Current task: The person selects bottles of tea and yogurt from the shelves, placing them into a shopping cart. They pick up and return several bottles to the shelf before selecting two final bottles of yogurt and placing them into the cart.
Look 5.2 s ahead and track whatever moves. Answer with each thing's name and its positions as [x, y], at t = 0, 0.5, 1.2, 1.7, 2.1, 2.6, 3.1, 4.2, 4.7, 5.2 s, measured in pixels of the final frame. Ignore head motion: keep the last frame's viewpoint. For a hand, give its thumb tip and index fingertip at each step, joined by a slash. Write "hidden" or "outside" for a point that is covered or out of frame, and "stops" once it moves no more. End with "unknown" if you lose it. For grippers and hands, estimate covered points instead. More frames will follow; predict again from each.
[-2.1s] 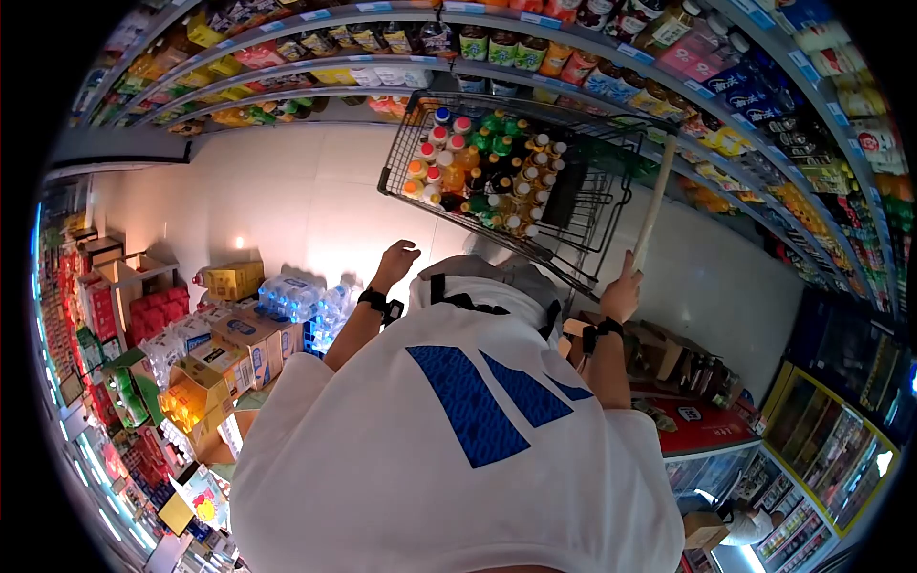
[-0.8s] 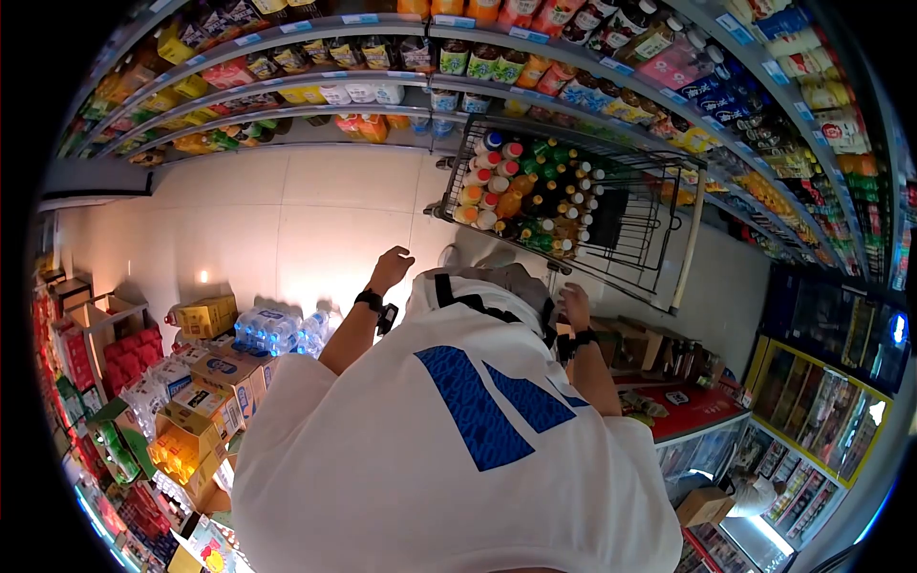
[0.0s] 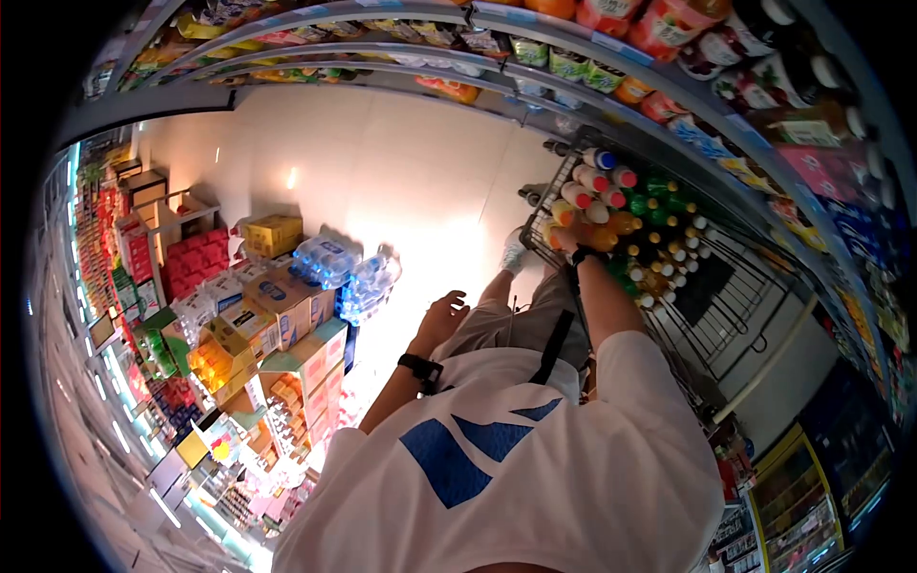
yellow yogurt bottle with orange cap: [553, 233] [543, 179] [487, 264] [455, 306] [366, 428] outside outside outside outside [817, 485]
yellow yogurt bottle with orange cap: [562, 212] [560, 220] [557, 230] [559, 241] [566, 312] [565, 462] [647, 461] hidden hidden hidden
left hand: [467, 305]/[463, 292] [483, 299]/[481, 285] [494, 317]/[488, 286] [478, 324]/[471, 297] [480, 301]/[486, 271] [456, 396]/[522, 356] [536, 472]/[617, 402] [617, 396]/[620, 344] [645, 403]/[648, 354] [746, 377]/[781, 335]
right hand: [551, 222]/[572, 204] [555, 231]/[571, 219] [554, 230]/[568, 226] [553, 246]/[569, 233] [562, 325]/[589, 306] [636, 528]/[649, 517] [711, 479]/[709, 453] unknown

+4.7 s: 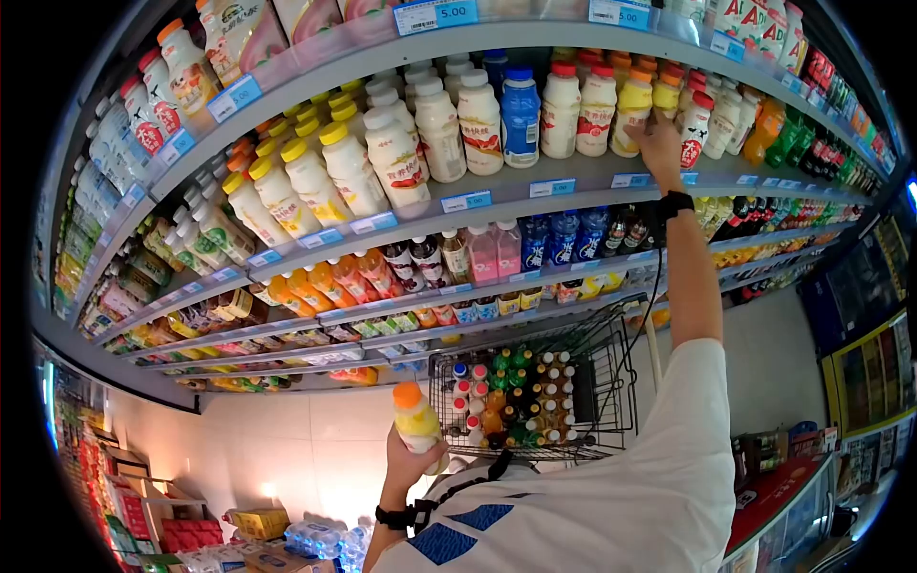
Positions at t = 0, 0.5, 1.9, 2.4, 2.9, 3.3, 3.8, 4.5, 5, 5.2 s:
yellow yogurt bottle with orange cap: [418, 425] [474, 356] hidden [644, 129] stops
cream yogurt bottle with red cap: [458, 405] [458, 405] [458, 405] [458, 405] [458, 405] [458, 405] [458, 405] [423, 410] [383, 436] [371, 442]
left hand: [446, 442]/[427, 416] [476, 384]/[444, 348] [450, 465]/[440, 447] [436, 460]/[427, 445] [381, 439]/[375, 425] [363, 436]/[364, 423] [366, 441]/[366, 430] [383, 436]/[382, 408] [382, 446]/[382, 427] [374, 453]/[371, 437]
right hand: [628, 120]/[645, 107] [449, 382]/[459, 353] [618, 228]/[631, 219] [524, 454]/[523, 448] [550, 427]/[554, 427] [476, 451]/[483, 446] [450, 409]/[466, 400] [424, 403]/[434, 393] [462, 380]/[472, 373] [457, 382]/[467, 376]

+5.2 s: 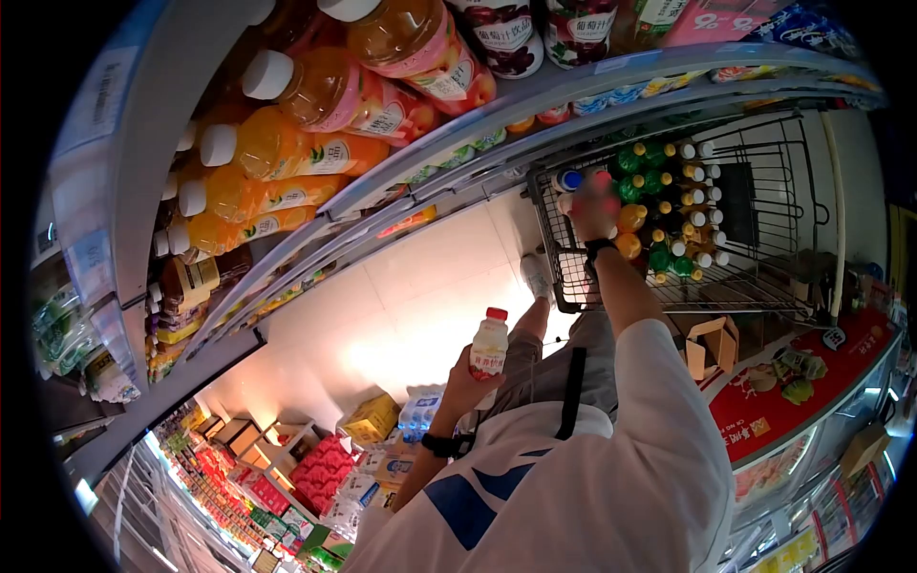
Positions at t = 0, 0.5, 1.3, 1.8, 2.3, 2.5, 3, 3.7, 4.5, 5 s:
cream yogurt bottle with red cap: [489, 348] [479, 338] [552, 390] [495, 452] [535, 455] [540, 441] [568, 437] [738, 428] hidden hidden
cream yogurt bottle with red cap: [576, 203] [599, 274] [654, 473] [554, 482] [625, 472] [888, 349] hidden hidden hidden hidden
left hand: [506, 376]/[489, 346] [495, 369]/[481, 335] [515, 432]/[553, 381] [470, 524]/[525, 434] [538, 530]/[553, 430] [565, 511]/[552, 427] [591, 482]/[574, 426] [779, 501]/[772, 422] [789, 419]/[810, 386] [663, 421]/[651, 394]
right hand: [574, 205]/[584, 193] [620, 274]/[632, 258] [760, 526]/[753, 495] [649, 508]/[608, 478] [656, 523]/[674, 459] unknown

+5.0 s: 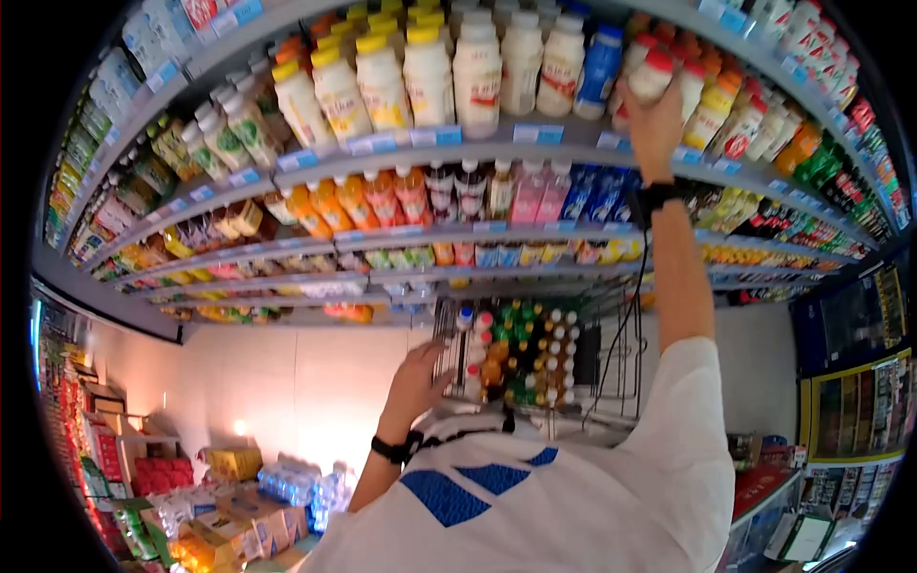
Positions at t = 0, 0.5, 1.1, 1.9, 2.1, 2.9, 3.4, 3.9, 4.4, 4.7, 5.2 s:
white bottle with purple label: [473, 388] [473, 388] [473, 388] [473, 382] [470, 382] [400, 369] [456, 323] [501, 353] [565, 360] [603, 399] [576, 489]
left hand: [451, 370]/[444, 345] [455, 382]/[449, 356] [450, 392]/[445, 370] [379, 406]/[382, 391] [366, 405]/[369, 388] [385, 347]/[403, 339] [417, 304]/[456, 316] [464, 366]/[474, 318] [510, 405]/[523, 345] [474, 393]/[469, 371] [469, 380]/[466, 367]
right hand: [623, 80]/[669, 70] [641, 102]/[673, 87] [481, 391]/[483, 382] [473, 383]/[482, 375] [471, 384]/[479, 376] [414, 387]/[433, 365] [441, 345]/[470, 313] [467, 362]/[509, 317] [569, 353]/[571, 337] [603, 390]/[605, 380] [571, 478]/[586, 478]

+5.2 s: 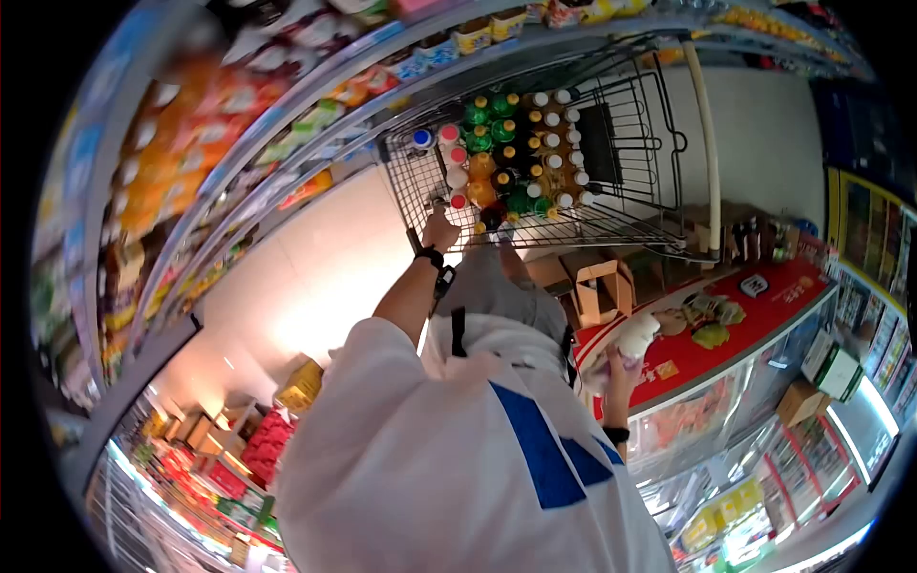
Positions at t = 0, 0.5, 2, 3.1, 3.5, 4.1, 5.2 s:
white bottle with purple label: [619, 355] [604, 365] [887, 235] hidden hidden hidden hidden
white cow-print bottle with red cap: [457, 203] [457, 199] [548, 294] [693, 328] [778, 285] [888, 167] hidden
left hand: [455, 224]/[446, 207] [470, 199]/[452, 195] [550, 295]/[533, 302] [699, 343]/[689, 353] [788, 302]/[778, 309] [895, 236]/[890, 198] [801, 237]/[787, 220]
right hand: [611, 343]/[629, 334] [586, 365]/[603, 360] [899, 244]/[891, 203] unknown

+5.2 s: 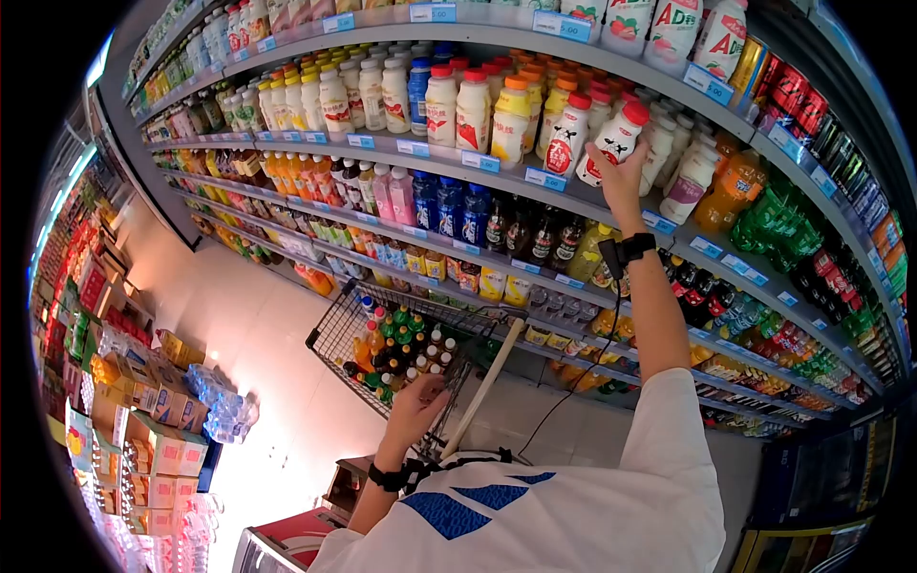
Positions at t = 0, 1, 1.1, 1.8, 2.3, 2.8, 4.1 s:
white cow-print bottle with red cap: [612, 143] [597, 155] [597, 155] [597, 155] [597, 155] [597, 155] hidden
left hand: [447, 391]/[441, 376] [446, 432]/[437, 409] [452, 436]/[444, 416] [436, 437]/[434, 420] [353, 393]/[353, 385] [301, 318]/[302, 320] [366, 336]/[356, 340]
right hand: [593, 141]/[630, 125] [456, 436]/[455, 425] [453, 437]/[455, 427] [450, 434]/[456, 426] [451, 427]/[455, 421] [443, 409]/[449, 411] [361, 416]/[366, 416]

